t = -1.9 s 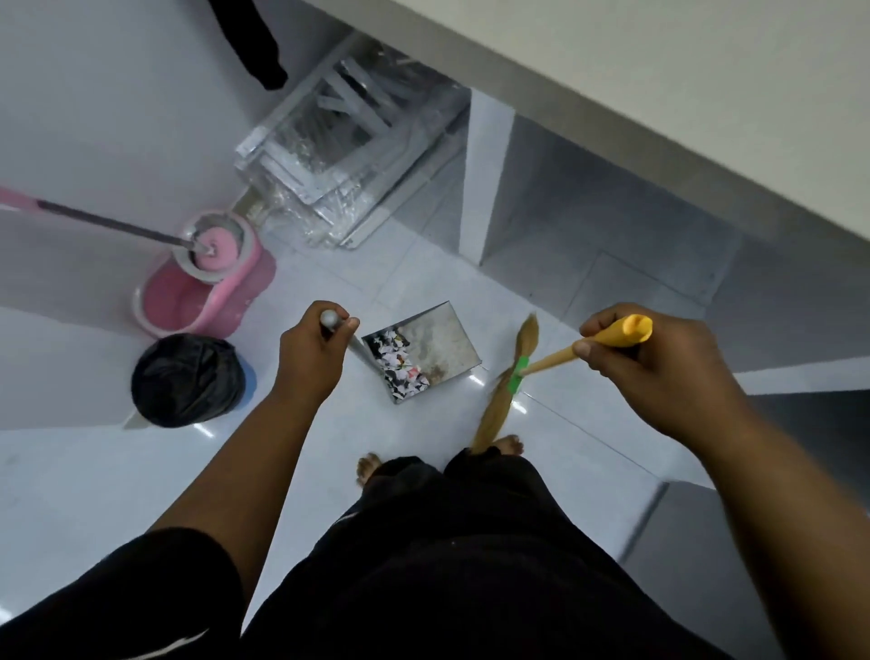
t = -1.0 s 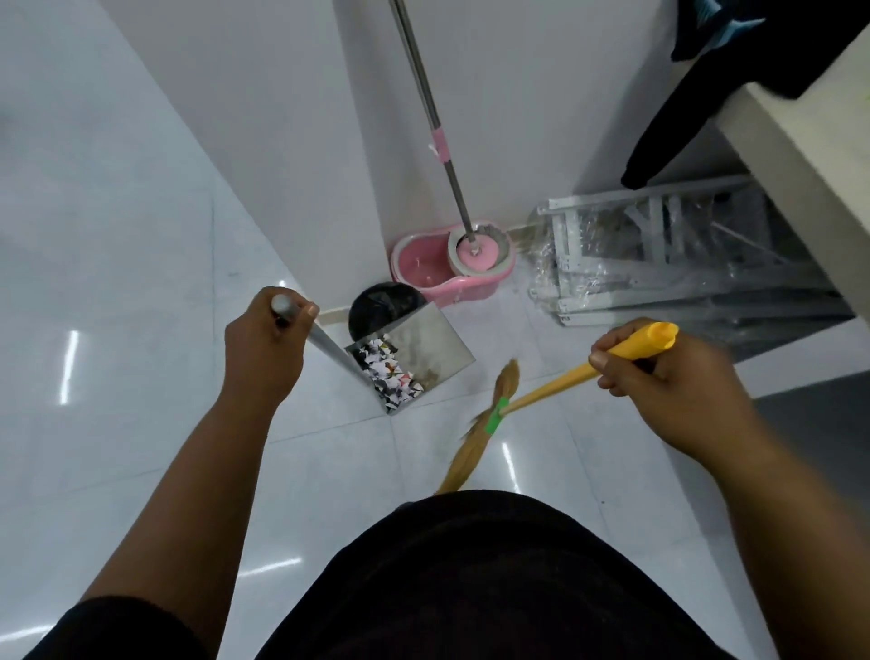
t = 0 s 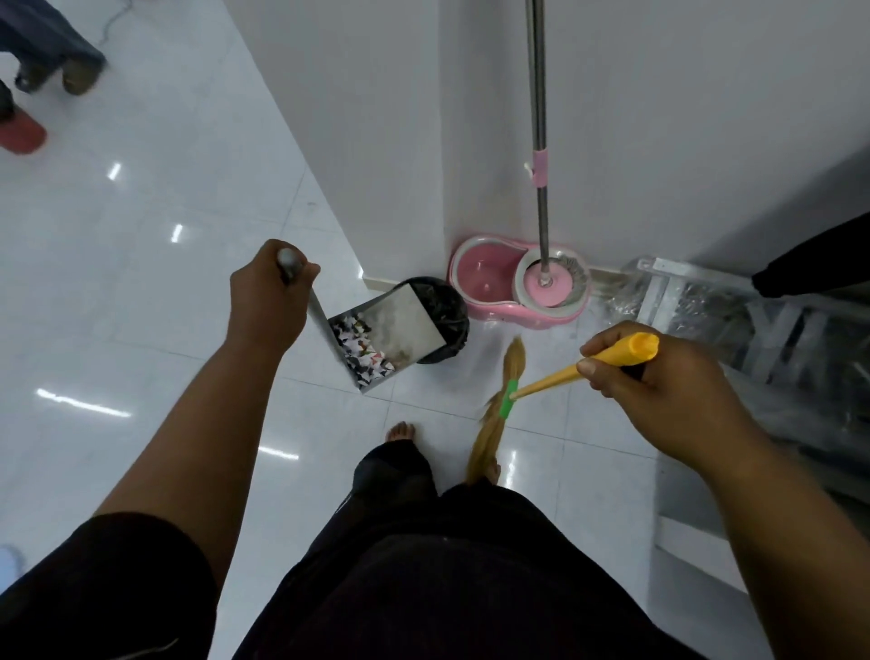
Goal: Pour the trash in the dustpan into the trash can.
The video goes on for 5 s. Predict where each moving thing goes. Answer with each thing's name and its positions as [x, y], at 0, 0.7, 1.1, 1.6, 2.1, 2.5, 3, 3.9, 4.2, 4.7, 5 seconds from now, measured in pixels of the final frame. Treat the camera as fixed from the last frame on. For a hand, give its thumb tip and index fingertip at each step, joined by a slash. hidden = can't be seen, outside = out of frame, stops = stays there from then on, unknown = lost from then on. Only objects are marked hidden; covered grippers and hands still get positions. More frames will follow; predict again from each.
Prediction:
yellow-handled straw broom: [531, 388] [498, 346] [493, 337] [513, 346] [541, 361] [547, 390] [533, 457] [606, 519] [604, 516] [590, 521] [595, 527]
gray long-handled dustpan: [383, 336] [368, 310] [380, 297] [387, 260] [415, 289] [420, 311] [409, 326] [429, 340] [427, 335] [434, 336] [438, 347]
pile of paper scraps: [362, 350] [312, 274] [323, 256] [358, 187] [420, 215] [467, 301] [414, 377] [523, 551] stops
left hand: [311, 267]/[301, 269] [367, 196]/[356, 192] [432, 195]/[421, 186] [467, 283]/[471, 276] [492, 351]/[486, 343] [479, 397]/[463, 378] [438, 421]/[438, 436] [447, 451]/[444, 456] [436, 475]/[435, 482] [447, 477]/[443, 480] [450, 498]/[443, 503]
right hand: [583, 363]/[587, 357] [558, 329]/[563, 323] [551, 332]/[556, 324] [570, 348]/[573, 340] [589, 360]/[593, 353] [594, 390]/[597, 377] [585, 468]/[588, 456] [664, 515]/[661, 502] [659, 508]/[656, 495] [655, 515]/[651, 501] [658, 520]/[654, 507]

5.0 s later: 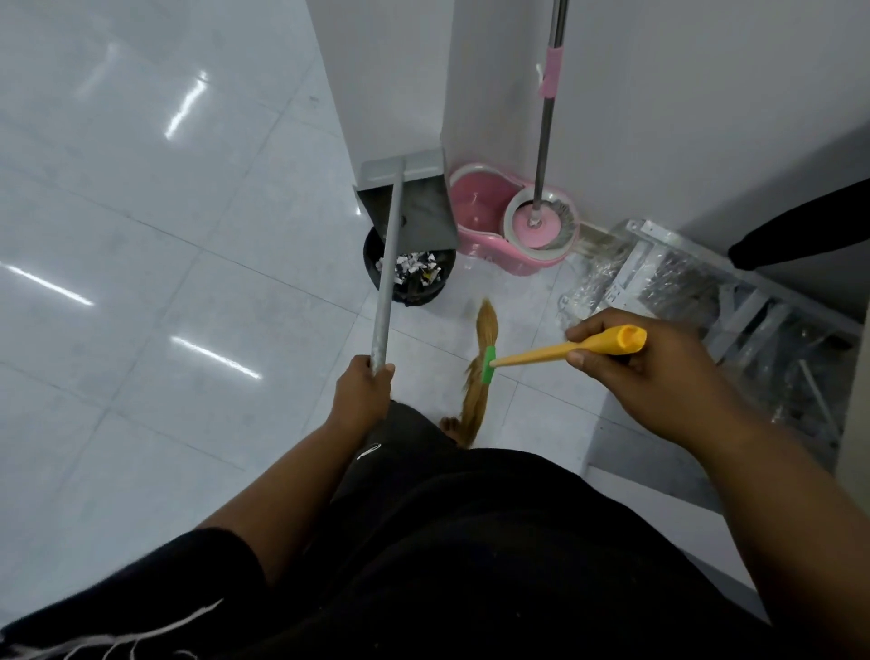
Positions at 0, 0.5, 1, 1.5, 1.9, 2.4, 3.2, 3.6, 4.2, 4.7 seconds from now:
yellow-handled straw broom: [514, 359] [521, 370] [520, 361] [521, 315] [485, 265] [519, 313] [575, 370] [505, 342] [413, 252] [383, 203]
gray long-handled dustpan: [406, 208] [409, 210] [421, 218] [420, 213] [422, 196] [422, 197] [420, 204] [414, 207] [366, 170] [340, 146]
left hand: [389, 360]/[382, 365] [390, 355]/[385, 360] [402, 343]/[398, 350] [393, 339]/[386, 343] [396, 345]/[389, 347] [392, 338]/[386, 339] [385, 350]/[379, 352] [379, 362]/[370, 361] [336, 323]/[331, 323] [310, 294]/[304, 295]
right hand: [573, 356]/[572, 345] [578, 362]/[578, 352] [589, 357]/[587, 346] [727, 290]/[717, 280] [597, 242]/[588, 232] [667, 313]/[667, 301] [691, 335]/[683, 323] [573, 316]/[578, 319] [483, 241]/[469, 238] [448, 180]/[437, 180]

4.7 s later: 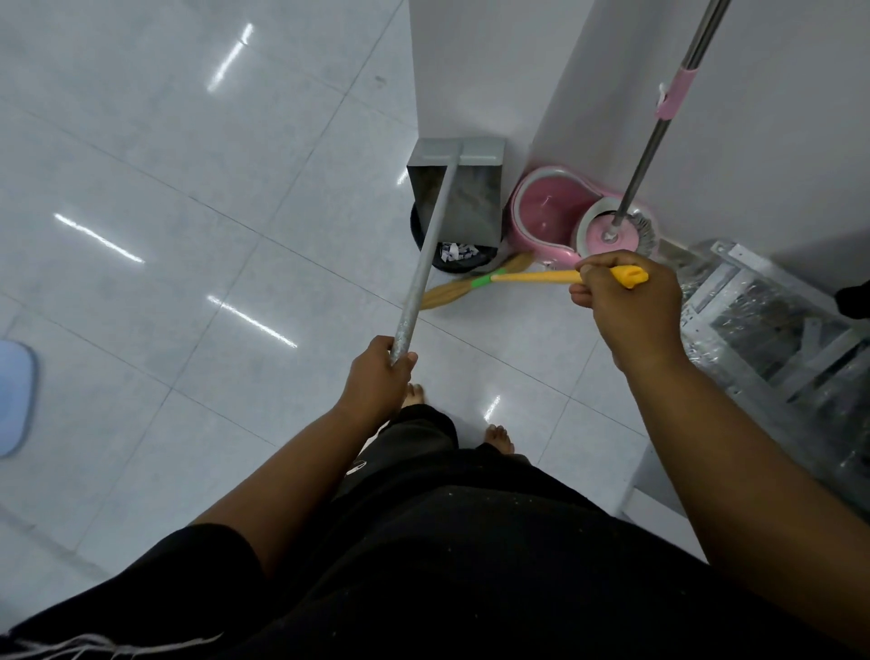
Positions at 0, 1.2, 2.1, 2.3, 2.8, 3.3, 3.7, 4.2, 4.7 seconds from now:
yellow-handled straw broom: [511, 278] [357, 303] [332, 305] [237, 328] outside outside outside outside outside
gray long-handled dustpan: [455, 195] [291, 203] [183, 293] [130, 320] outside outside outside outside outside
left hand: [411, 350]/[402, 346] [310, 375]/[308, 376] [250, 427]/[252, 431] [202, 441]/[206, 444] [75, 506]/[88, 507] outside outside outside outside
right hand: [591, 264]/[578, 262] [441, 240]/[428, 242] [358, 229]/[364, 228] [268, 248]/[260, 251] outside outside outside outside outside

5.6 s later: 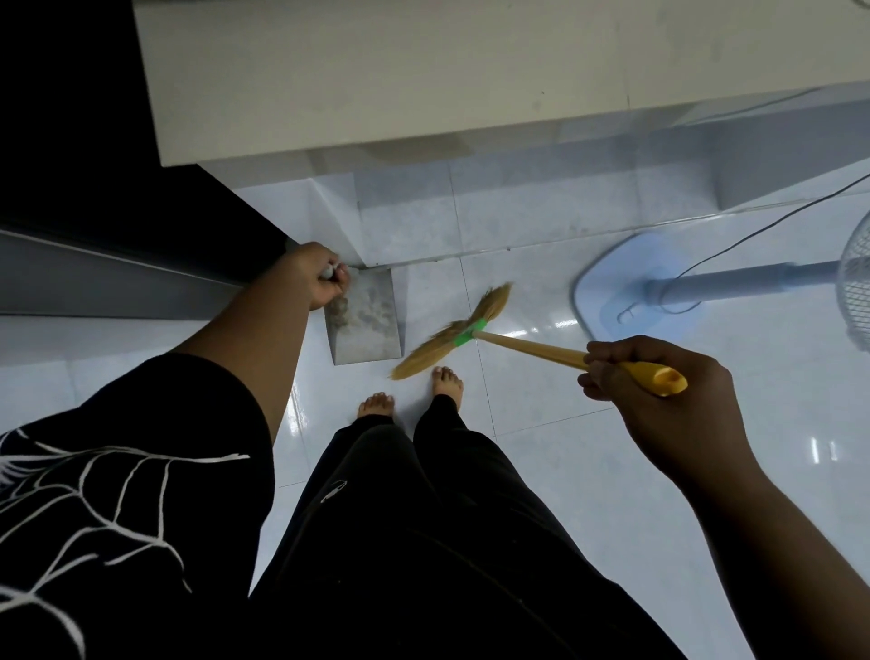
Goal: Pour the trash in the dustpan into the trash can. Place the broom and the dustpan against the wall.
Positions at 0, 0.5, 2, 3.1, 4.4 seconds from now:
yellow-handled straw broom: [507, 342] [478, 329] [342, 291] [352, 304] [352, 304]
left hand: [337, 266]/[336, 261] [321, 248]/[328, 245] [281, 477]/[264, 463] [174, 210]/[39, 35] outside
right hand: [599, 366]/[590, 352] [553, 362]/[548, 346] [281, 202]/[314, 214] [367, 213]/[427, 102] [76, 311]/[27, 40]

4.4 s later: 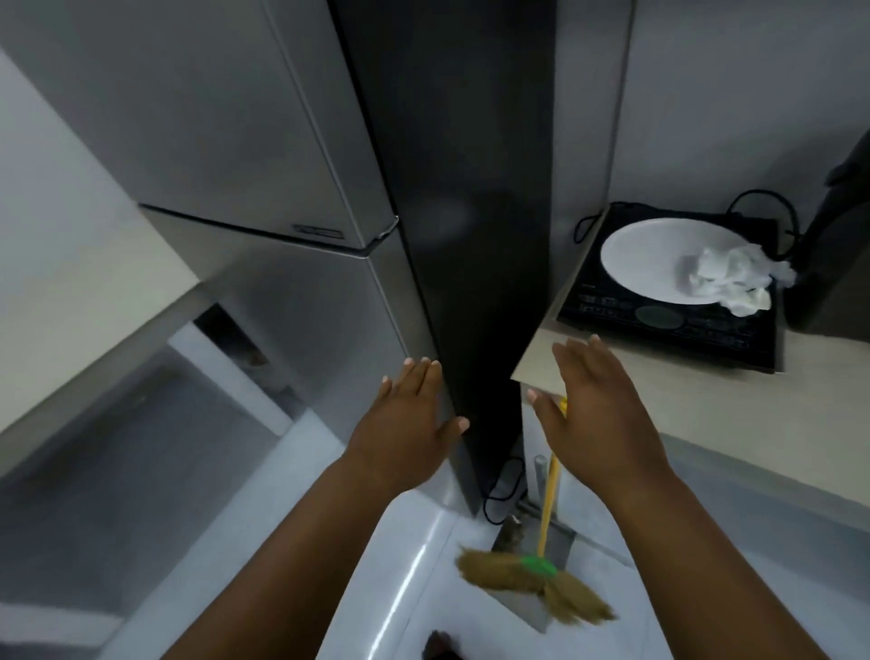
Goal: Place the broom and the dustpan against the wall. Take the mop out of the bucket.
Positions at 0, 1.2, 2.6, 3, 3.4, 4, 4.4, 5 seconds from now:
left hand: [463, 412]/[436, 352] outside unknown
right hand: [534, 388]/[559, 346] outside outside unknown

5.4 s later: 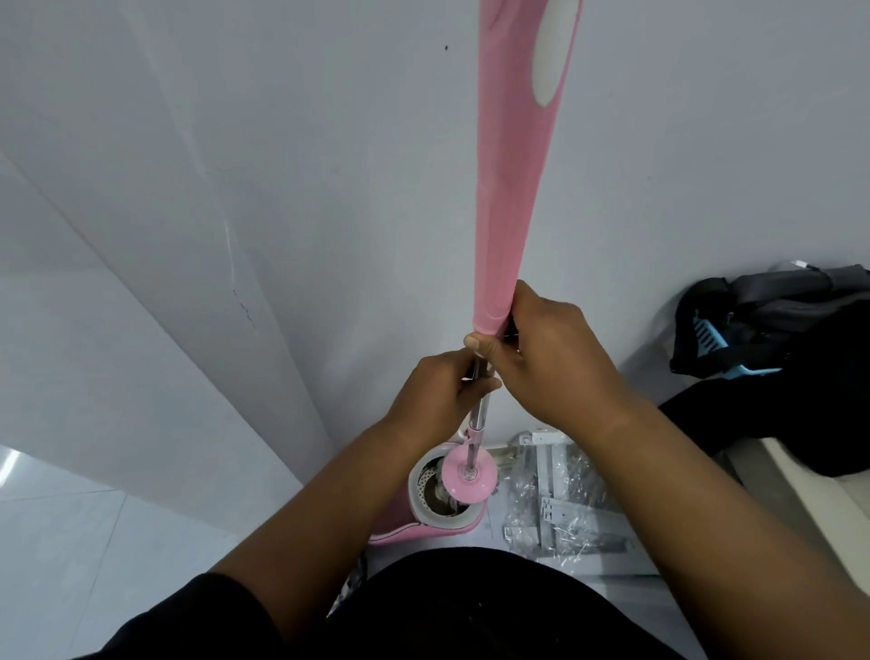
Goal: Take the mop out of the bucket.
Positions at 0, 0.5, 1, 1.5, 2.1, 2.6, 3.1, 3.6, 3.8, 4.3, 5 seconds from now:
pink spin mop: [483, 362] [556, 375] [687, 509] outside hidden hidden hidden hidden hidden hidden hidden
left hand: [489, 373]/[482, 375] [564, 384]/[557, 386] [694, 528]/[696, 518] outside unknown
right hand: [470, 333]/[490, 318] [559, 321]/[590, 310] [731, 458]/[796, 442] unknown

